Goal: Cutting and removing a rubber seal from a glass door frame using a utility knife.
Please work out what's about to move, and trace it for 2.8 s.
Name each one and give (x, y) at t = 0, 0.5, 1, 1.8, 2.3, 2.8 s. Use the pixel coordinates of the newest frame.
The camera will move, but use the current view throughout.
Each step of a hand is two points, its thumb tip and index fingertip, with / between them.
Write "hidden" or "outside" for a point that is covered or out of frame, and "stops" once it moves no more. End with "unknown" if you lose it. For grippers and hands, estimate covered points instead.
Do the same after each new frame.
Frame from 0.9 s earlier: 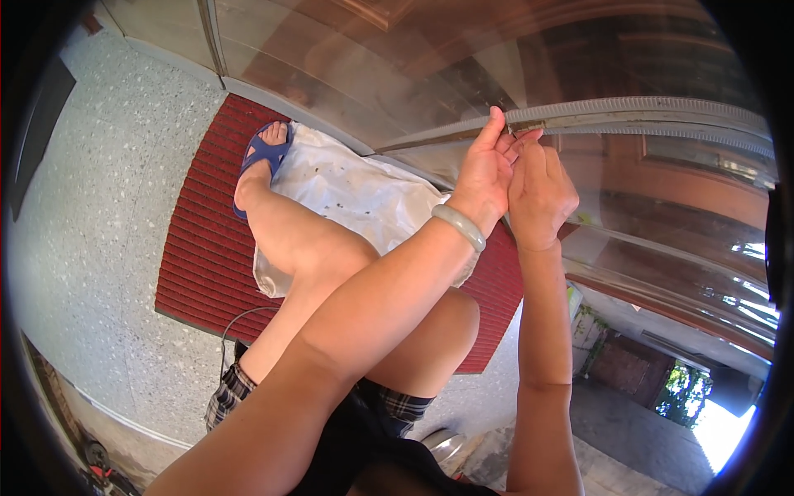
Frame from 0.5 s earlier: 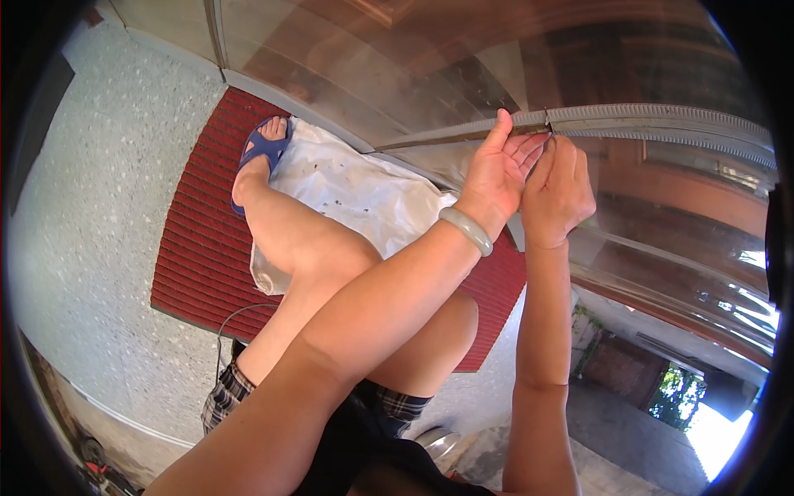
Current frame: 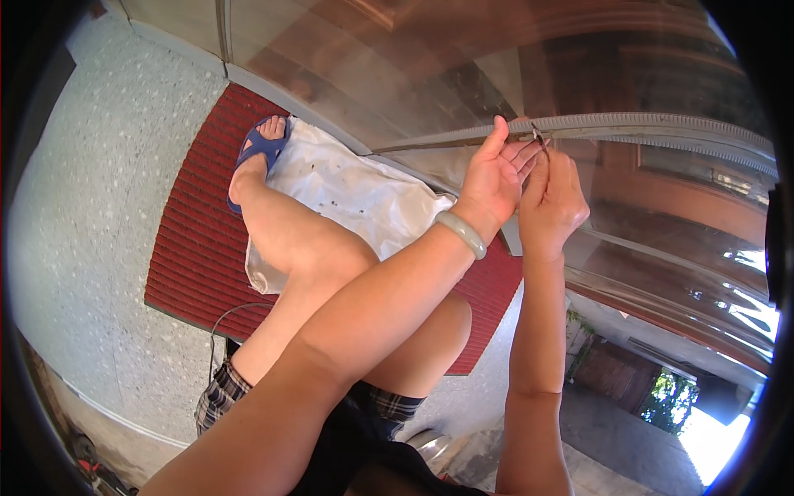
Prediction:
small metal utility knife blade: (540, 138) (559, 151) (532, 147) (541, 150) (536, 148) (531, 153)
right hand: (541, 154)/(541, 149) (557, 166)/(557, 162) (539, 163)/(539, 160) (548, 162)/(549, 158) (544, 163)/(544, 156) (538, 168)/(537, 161)

